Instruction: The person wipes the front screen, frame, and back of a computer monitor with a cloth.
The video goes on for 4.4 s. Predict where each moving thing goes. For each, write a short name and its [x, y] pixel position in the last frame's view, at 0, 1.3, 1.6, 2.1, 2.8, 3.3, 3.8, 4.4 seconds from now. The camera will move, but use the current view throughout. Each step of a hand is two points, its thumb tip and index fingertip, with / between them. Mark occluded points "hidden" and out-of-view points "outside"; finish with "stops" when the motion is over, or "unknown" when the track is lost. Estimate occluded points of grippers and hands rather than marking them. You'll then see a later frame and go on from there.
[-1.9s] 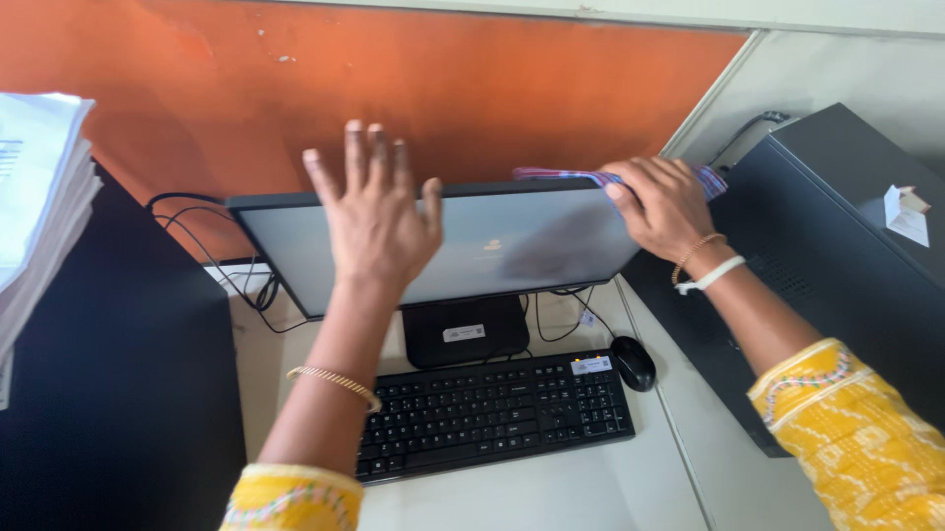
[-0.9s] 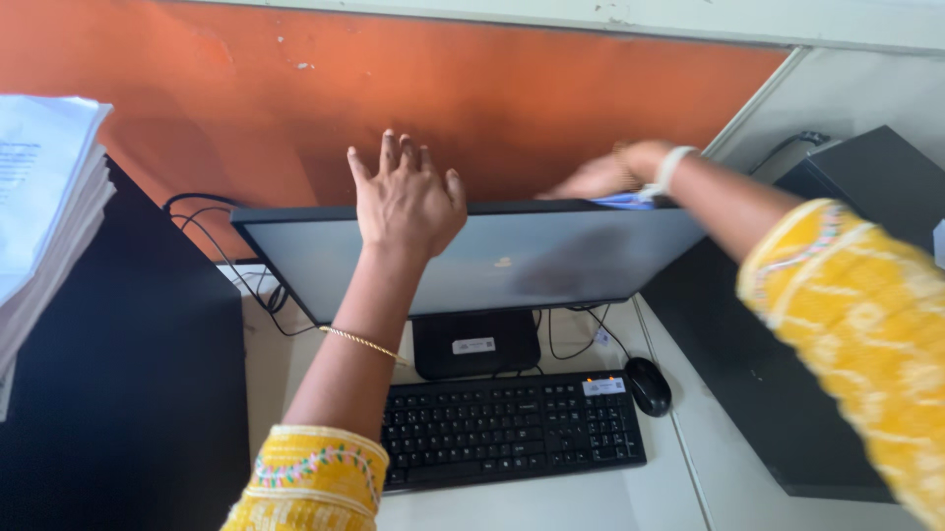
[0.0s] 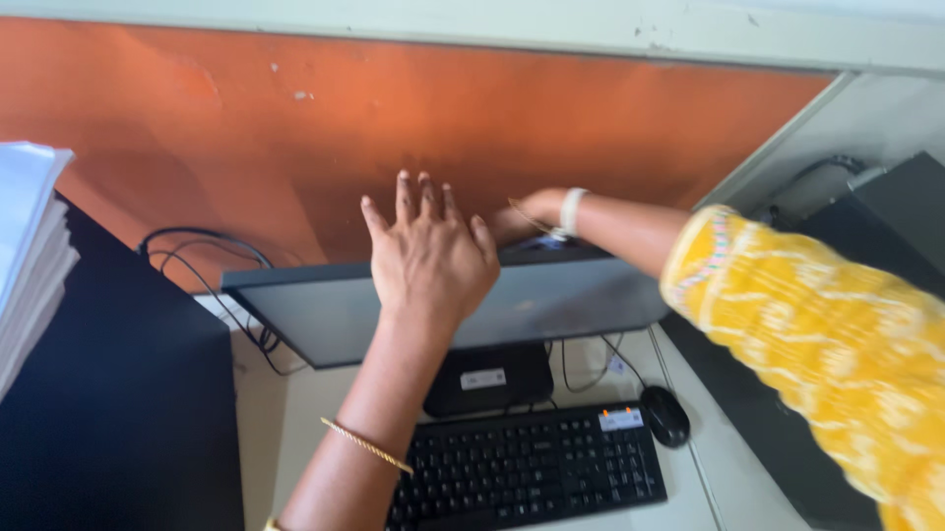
purple checked cloth: [549, 243] hidden [623, 216] [618, 234] [609, 261] [666, 240] [441, 242] [488, 254]
left hand: [473, 222]/[438, 180] [481, 215]/[440, 161] [483, 216]/[442, 164] [486, 218]/[445, 155] [473, 213]/[439, 148] [452, 218]/[415, 177] [329, 238]/[291, 193] [329, 243]/[296, 195]
right hand: [500, 244]/[505, 240] [490, 201]/[509, 200] [510, 203]/[524, 207] [469, 235]/[475, 235] [538, 230]/[540, 226] [655, 255]/[658, 234] [331, 274]/[339, 253] [433, 269]/[444, 247]

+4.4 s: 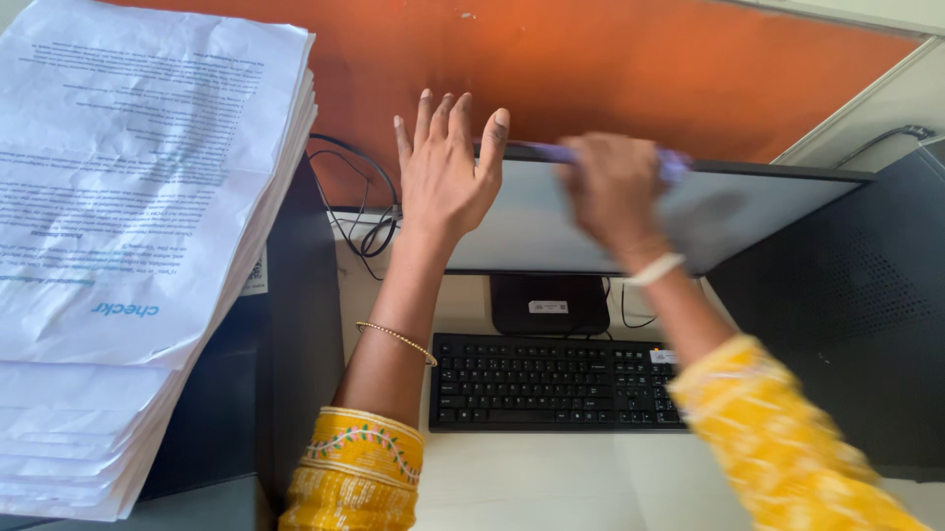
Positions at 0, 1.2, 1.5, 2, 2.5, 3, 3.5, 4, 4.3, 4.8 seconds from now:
purple checked cloth: [605, 155] [631, 168] [778, 170] [691, 172] [771, 168] [733, 199] [750, 210] [744, 233] [696, 271] [775, 222]
left hand: [499, 119]/[459, 96] [553, 143]/[512, 115] [575, 148]/[526, 118] [674, 171]/[625, 138] [668, 168]/[657, 144] [666, 170]/[651, 152] [669, 169]/[651, 154] [682, 177]/[665, 160] [743, 193]/[737, 159] [738, 187]/[735, 162]
right hand: [559, 164]/[567, 150] [541, 172]/[551, 142] [769, 186]/[771, 166] [639, 195]/[653, 168] [713, 210]/[739, 178] [677, 227]/[703, 202] [710, 236]/[723, 211] [706, 254]/[737, 219] [679, 290]/[681, 256] [733, 243]/[765, 209]

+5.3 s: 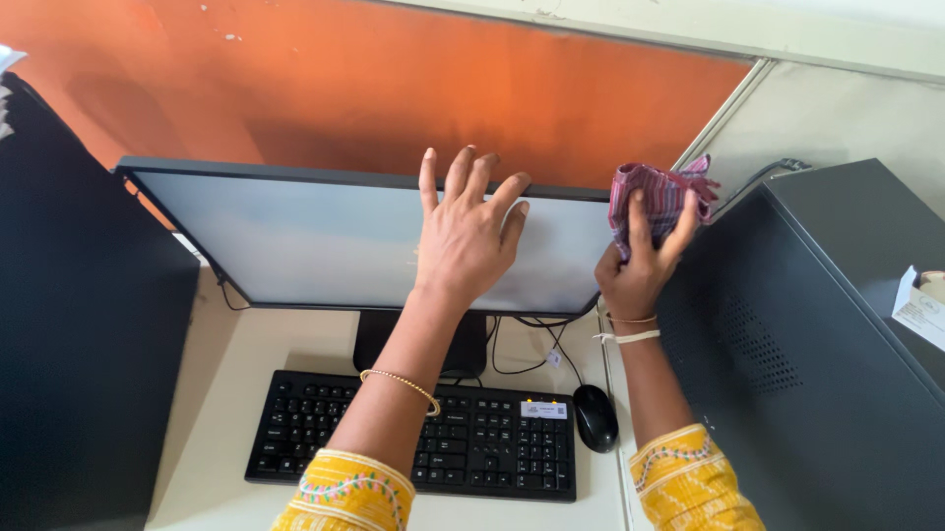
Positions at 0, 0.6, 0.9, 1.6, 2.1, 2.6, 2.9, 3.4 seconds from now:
purple checked cloth: [659, 201] [622, 229] [525, 302] [461, 264] [455, 286] [417, 288] [320, 236] [451, 291]
left hand: [522, 208]/[523, 179] [517, 207]/[518, 178] [475, 207]/[469, 164] [326, 185]/[329, 149] [332, 192]/[337, 149] [289, 154]/[309, 196] [299, 154]/[316, 190] [294, 167]/[311, 178]
right hand: [617, 247]/[636, 205] [557, 251]/[578, 217] [498, 334]/[478, 306] [446, 300]/[432, 278] [426, 320]/[409, 298] [365, 314]/[358, 294] [346, 272]/[342, 247] [401, 320]/[392, 297]

